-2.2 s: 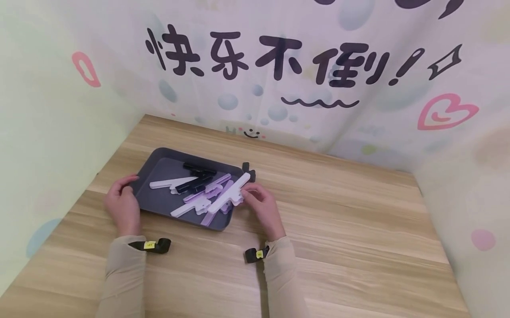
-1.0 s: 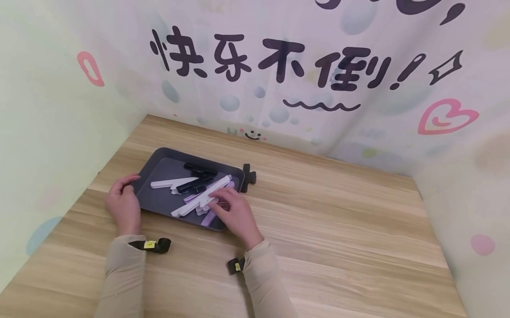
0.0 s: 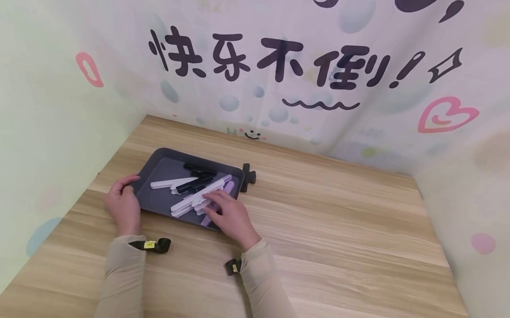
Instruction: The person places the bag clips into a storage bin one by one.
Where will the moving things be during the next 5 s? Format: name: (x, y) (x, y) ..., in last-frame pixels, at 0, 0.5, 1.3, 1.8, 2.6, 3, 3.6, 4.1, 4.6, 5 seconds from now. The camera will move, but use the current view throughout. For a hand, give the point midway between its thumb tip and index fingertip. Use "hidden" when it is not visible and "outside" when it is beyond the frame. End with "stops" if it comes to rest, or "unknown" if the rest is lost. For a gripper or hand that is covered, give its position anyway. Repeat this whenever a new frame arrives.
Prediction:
long white bag clip: (198, 195) (171, 200) stops
right hand: (203, 203) (201, 206) (233, 190) (248, 187) (249, 181) (248, 179) (247, 181) (253, 181) (255, 181) (253, 185)

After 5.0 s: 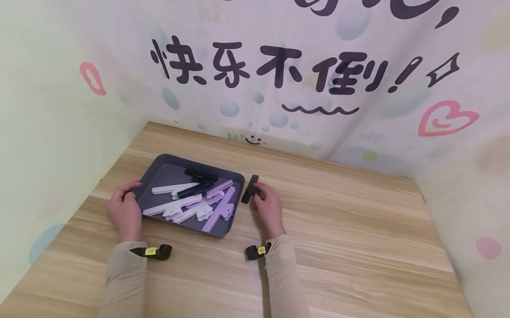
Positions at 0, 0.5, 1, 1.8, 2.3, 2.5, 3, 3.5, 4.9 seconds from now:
short black bag clip: (250, 189) (249, 191) (250, 190) (254, 187) (255, 185) (253, 184) (247, 186) (235, 190) (232, 194)
right hand: (254, 189) (250, 193) (251, 192) (255, 189) (256, 189) (255, 188) (248, 189) (238, 191) (235, 194)

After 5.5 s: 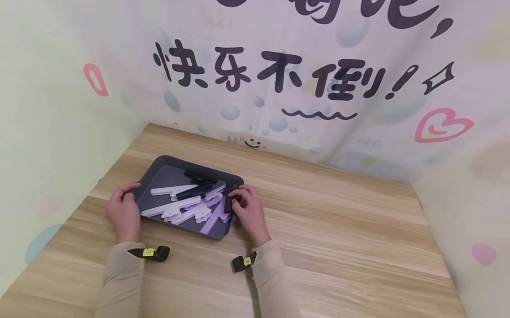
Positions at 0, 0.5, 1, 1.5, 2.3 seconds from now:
short black bag clip: (229, 198) (226, 198) (224, 198) (223, 199) (215, 201)
right hand: (231, 198) (228, 199) (227, 201) (224, 201) (221, 202)

